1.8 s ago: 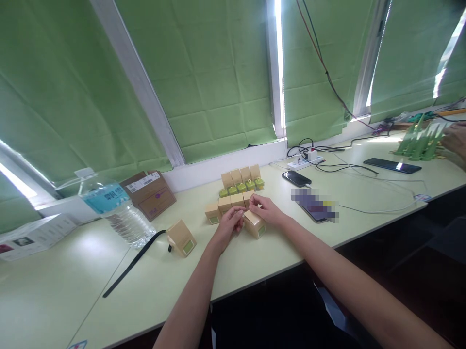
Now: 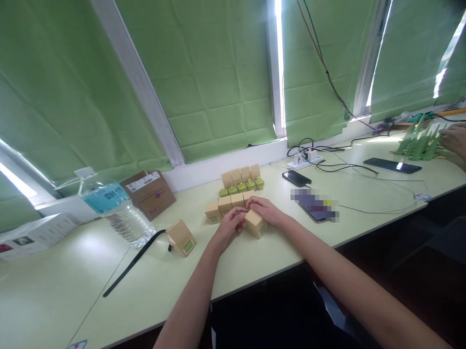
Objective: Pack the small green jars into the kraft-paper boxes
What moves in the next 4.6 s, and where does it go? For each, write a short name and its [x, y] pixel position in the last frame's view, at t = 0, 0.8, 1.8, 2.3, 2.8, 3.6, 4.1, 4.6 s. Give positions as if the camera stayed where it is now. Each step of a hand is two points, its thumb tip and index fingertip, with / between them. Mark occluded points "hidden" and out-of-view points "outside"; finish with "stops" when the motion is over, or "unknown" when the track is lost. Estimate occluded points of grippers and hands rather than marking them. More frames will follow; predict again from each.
kraft-paper box: [255, 224] [255, 224] [263, 204] [269, 196] [263, 197] [273, 189] stops
kraft-paper box: [213, 213] [213, 213] [215, 207] [213, 210] [214, 209] [230, 203] stops
kraft-paper box: [225, 205] [225, 205] [225, 205] [225, 205] [226, 206] [241, 198] stops
kraft-paper box: [237, 201] [237, 201] [237, 201] [237, 201] [239, 203] [252, 195] [254, 191] [254, 191]
kraft-paper box: [248, 196] [248, 196] [248, 196] [248, 196] [250, 200] [263, 192] [267, 187] [267, 187]
left hand: [246, 213]/[247, 212] [246, 214]/[248, 213] [224, 204]/[223, 205] [211, 209]/[202, 203] [214, 208]/[207, 206] [230, 210]/[222, 200] [217, 206]/[214, 198] unknown
right hand: [251, 205]/[249, 210] [251, 209]/[247, 209] [258, 197]/[263, 195] [274, 190]/[274, 184] [265, 193]/[265, 188] [272, 191]/[278, 179] [259, 207]/[252, 207] [251, 220]/[244, 225]

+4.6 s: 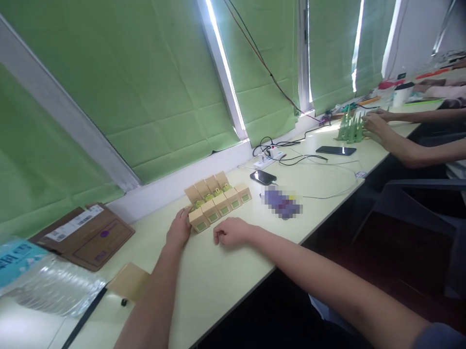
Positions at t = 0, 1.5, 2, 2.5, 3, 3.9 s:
kraft-paper box: [131, 283] [142, 275] [202, 242] [222, 232] [220, 241] [220, 249]
small green jar: hidden [208, 254] [212, 226] [215, 212] [216, 214] [215, 222]
right hand: [224, 238]/[217, 245] [209, 267]/[206, 253] [211, 227]/[211, 219] [218, 212]/[216, 203] [218, 213]/[217, 207] [213, 219]/[213, 218]

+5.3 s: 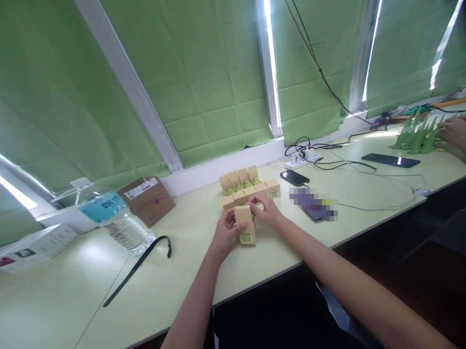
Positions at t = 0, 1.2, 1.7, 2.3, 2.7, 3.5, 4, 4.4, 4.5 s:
left hand: [246, 224]/[240, 209] [237, 216]/[230, 208] [240, 217]/[236, 212] [234, 214]/[232, 212] [238, 214]/[235, 215] stops
right hand: [248, 204]/[251, 208] [249, 203]/[248, 204] [246, 206]/[244, 215] [244, 213]/[239, 214] [248, 207]/[241, 213] [248, 204]/[244, 204] [247, 205]/[245, 208] stops

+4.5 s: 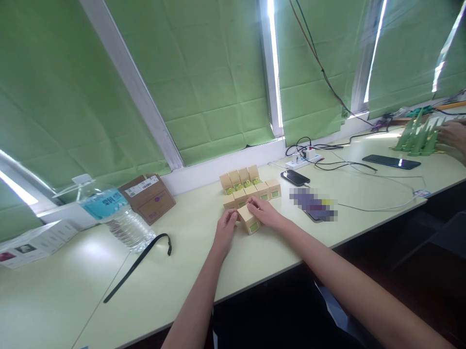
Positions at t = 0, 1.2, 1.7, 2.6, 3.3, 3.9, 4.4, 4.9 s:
kraft-paper box: [249, 220] [250, 219] [252, 222] [232, 212] stops
small green jar: [231, 191] [231, 191] [231, 191] [231, 191] [231, 191] [221, 194] [218, 198] [211, 202]
small green jar: [240, 187] [240, 187] [240, 187] [240, 187] [240, 187] [240, 187] [229, 194] [216, 195]
small green jar: [248, 184] [248, 184] [248, 184] [248, 184] [248, 184] [248, 184] [236, 190] hidden
small green jar: [258, 181] [258, 181] [258, 181] [258, 181] [258, 181] [247, 187] hidden hidden
left hand: [237, 213]/[239, 213] [241, 216]/[241, 209] [247, 220]/[243, 213] [230, 214]/[224, 206] [221, 190]/[222, 193] [222, 197]/[221, 196] [226, 203]/[223, 190] [220, 209]/[213, 195]
right hand: [248, 205]/[247, 208] [249, 206]/[246, 207] [248, 208]/[245, 209] [248, 217]/[244, 218] [260, 173]/[260, 173] [241, 186]/[245, 189] [245, 193]/[252, 191] [218, 197]/[219, 198]

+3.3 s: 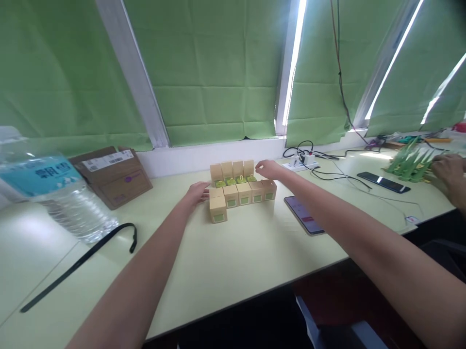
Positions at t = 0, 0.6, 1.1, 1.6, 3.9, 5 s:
small green jar: [220, 184] [209, 187] [204, 191] [196, 194] [156, 244] [156, 244]
small green jar: [230, 181] [230, 181] [217, 187] [202, 187] [168, 228] [168, 228]
small green jar: [241, 180] [241, 180] [225, 184] hidden [184, 217] [184, 217]
small green jar: [251, 179] [239, 183] hidden hidden [204, 216] hidden
kraft-paper box: [216, 173] [216, 173] [216, 173] [216, 173] [122, 219] [121, 221]
kraft-paper box: [227, 171] [227, 171] [227, 171] [227, 171] [143, 213] [143, 214]
kraft-paper box: [238, 170] [238, 170] [238, 170] [238, 170] [164, 207] [164, 205]
kraft-paper box: [249, 169] [249, 169] [249, 169] [249, 169] [182, 200] [178, 202]
left hand: [210, 183]/[210, 186] [209, 190]/[208, 188] [213, 198]/[211, 182] [204, 204]/[199, 186] [119, 211]/[102, 209] [212, 219]/[214, 201]
right hand: [257, 171]/[256, 170] [233, 181]/[236, 185] [237, 190]/[244, 189] [204, 189]/[205, 190] [177, 205]/[181, 181] [222, 222]/[232, 211]

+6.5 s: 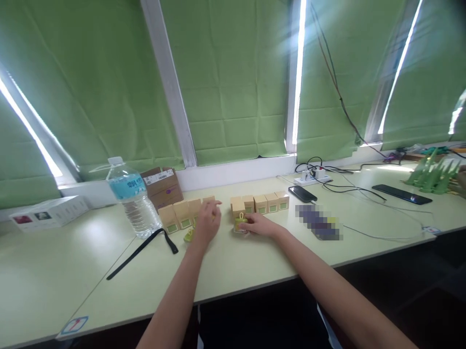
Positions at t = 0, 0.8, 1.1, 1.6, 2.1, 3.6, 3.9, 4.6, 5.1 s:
small green jar: [241, 224] [255, 205] [253, 202] [251, 202] [253, 203] [249, 204] [249, 207] [248, 210] [247, 212]
kraft-paper box: [208, 202] [234, 210] [248, 222] [248, 229] stops
left hand: [219, 209]/[222, 203] [228, 199]/[227, 195] [252, 218]/[251, 213] [247, 215]/[249, 215] [246, 213]/[249, 214] [250, 223]/[243, 217] stops
right hand: [239, 227]/[245, 230] [256, 200]/[255, 211] [252, 202]/[255, 210] [249, 207]/[254, 212] [255, 200]/[254, 206] [249, 206]/[252, 210] [251, 206]/[253, 213] [252, 204]/[244, 208] [250, 206]/[243, 210]

